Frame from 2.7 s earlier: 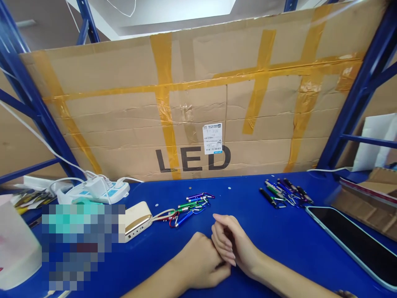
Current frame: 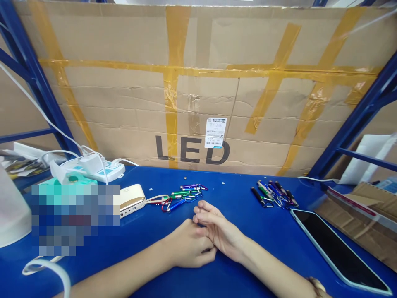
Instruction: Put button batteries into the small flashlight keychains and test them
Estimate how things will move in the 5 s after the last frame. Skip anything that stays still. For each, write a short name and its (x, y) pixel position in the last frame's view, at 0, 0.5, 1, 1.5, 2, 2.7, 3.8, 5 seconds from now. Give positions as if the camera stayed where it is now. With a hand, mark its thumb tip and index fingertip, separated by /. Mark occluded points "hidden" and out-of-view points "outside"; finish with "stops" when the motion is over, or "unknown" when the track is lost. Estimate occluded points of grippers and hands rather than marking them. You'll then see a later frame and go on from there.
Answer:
blue flashlight keychain: (177, 204) (177, 204) (177, 204) (177, 204) (177, 204) hidden (200, 208) (202, 209)
left hand: (214, 246)/(206, 250) (214, 248)/(208, 248) (207, 228)/(205, 230) (204, 221)/(206, 215) (214, 242)/(209, 242) (184, 202)/(185, 197) (204, 197)/(200, 194) (202, 203)/(203, 198)
right hand: (197, 215)/(200, 205) (195, 218)/(197, 208) (198, 204)/(202, 195) (217, 188)/(215, 191) (208, 191)/(208, 204) (207, 199)/(212, 215) (200, 213)/(194, 203) (210, 215)/(205, 212)

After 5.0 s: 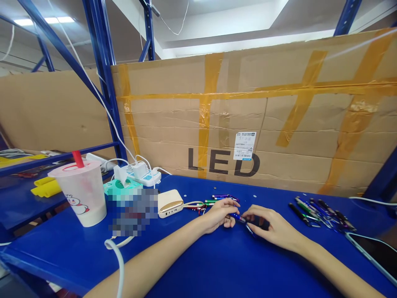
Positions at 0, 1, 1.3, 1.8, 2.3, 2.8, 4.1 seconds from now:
blue flashlight keychain: (238, 218) (245, 216) (251, 224) (251, 225) (250, 228) (249, 234) (251, 234)
left hand: (241, 210)/(240, 206) (243, 209)/(240, 213) (246, 213)/(244, 219) (248, 217)/(245, 223) (236, 208)/(238, 214) (229, 206)/(238, 214) (233, 209)/(241, 219)
right hand: (249, 224)/(242, 221) (251, 213)/(243, 215) (246, 224)/(241, 228) (253, 222)/(246, 232) (249, 225)/(246, 239) (245, 231)/(238, 234) (246, 233)/(239, 233)

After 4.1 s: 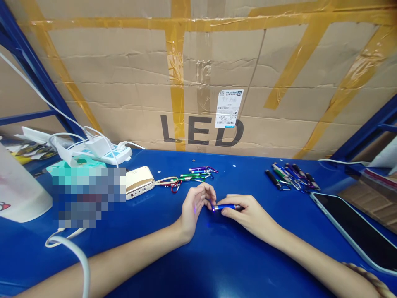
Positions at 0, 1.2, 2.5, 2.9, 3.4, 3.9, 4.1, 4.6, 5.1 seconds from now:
blue flashlight keychain: (223, 208) (219, 210) (221, 210) (221, 209) (223, 212) (221, 209) (219, 210) (235, 178) (258, 180)
left hand: (204, 187)/(212, 195) (205, 187)/(213, 196) (206, 187)/(213, 197) (206, 188)/(213, 198) (206, 188)/(215, 198) (207, 189)/(214, 198) (206, 188)/(210, 192) (202, 177)/(204, 180) (213, 194)/(216, 196)
right hand: (217, 208)/(210, 207) (216, 211)/(207, 206) (215, 213)/(208, 208) (215, 212)/(208, 208) (213, 218)/(210, 214) (216, 212)/(208, 207) (219, 205)/(209, 209) (237, 182)/(232, 176) (264, 175)/(258, 176)

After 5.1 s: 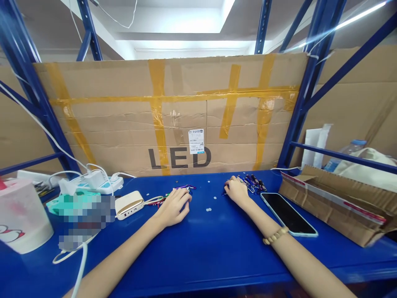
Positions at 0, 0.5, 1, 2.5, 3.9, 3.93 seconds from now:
left hand: (187, 201)/(190, 203) (172, 197)/(173, 199) (149, 194)/(148, 199) (169, 210)/(167, 210) (175, 207)/(169, 214) (176, 208)/(170, 214)
right hand: (228, 185)/(226, 187) (229, 187)/(225, 186) (207, 199)/(199, 200) (207, 195)/(202, 196) (205, 206)/(198, 208) (205, 206)/(198, 208)

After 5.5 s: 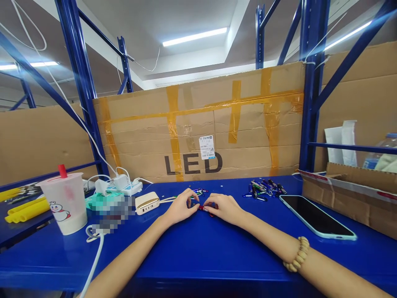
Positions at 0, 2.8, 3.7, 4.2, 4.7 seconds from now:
right hand: (206, 207)/(205, 209) (206, 204)/(206, 203) (196, 207)/(204, 206) (198, 211)/(200, 210) (198, 210)/(201, 213)

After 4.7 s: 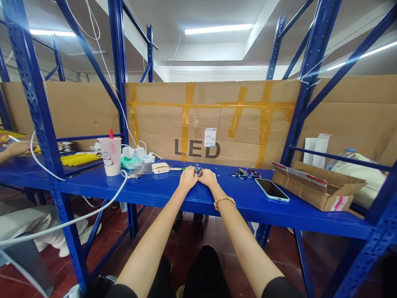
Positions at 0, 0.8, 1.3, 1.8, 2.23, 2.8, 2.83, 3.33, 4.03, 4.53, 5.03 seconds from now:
red flashlight keychain: (198, 174) (203, 165) (198, 168) (197, 170) (196, 170) (194, 171) (194, 172) (196, 172) (194, 172) stops
left hand: (194, 173)/(197, 174) (197, 175)/(199, 178) (195, 173)/(198, 177) (193, 171)/(195, 175) (191, 169)/(193, 170) (192, 169)/(193, 174) (192, 169)/(193, 174) (193, 168)/(193, 174) (187, 162)/(196, 167) stops
right hand: (197, 176)/(199, 178) (207, 163)/(204, 167) (198, 165)/(198, 171) (196, 168)/(196, 174) (195, 168)/(196, 175) (193, 169)/(194, 179) (193, 170)/(194, 179) (194, 168)/(193, 177) (192, 170)/(195, 179) (193, 169)/(194, 179) (191, 172)/(194, 180)

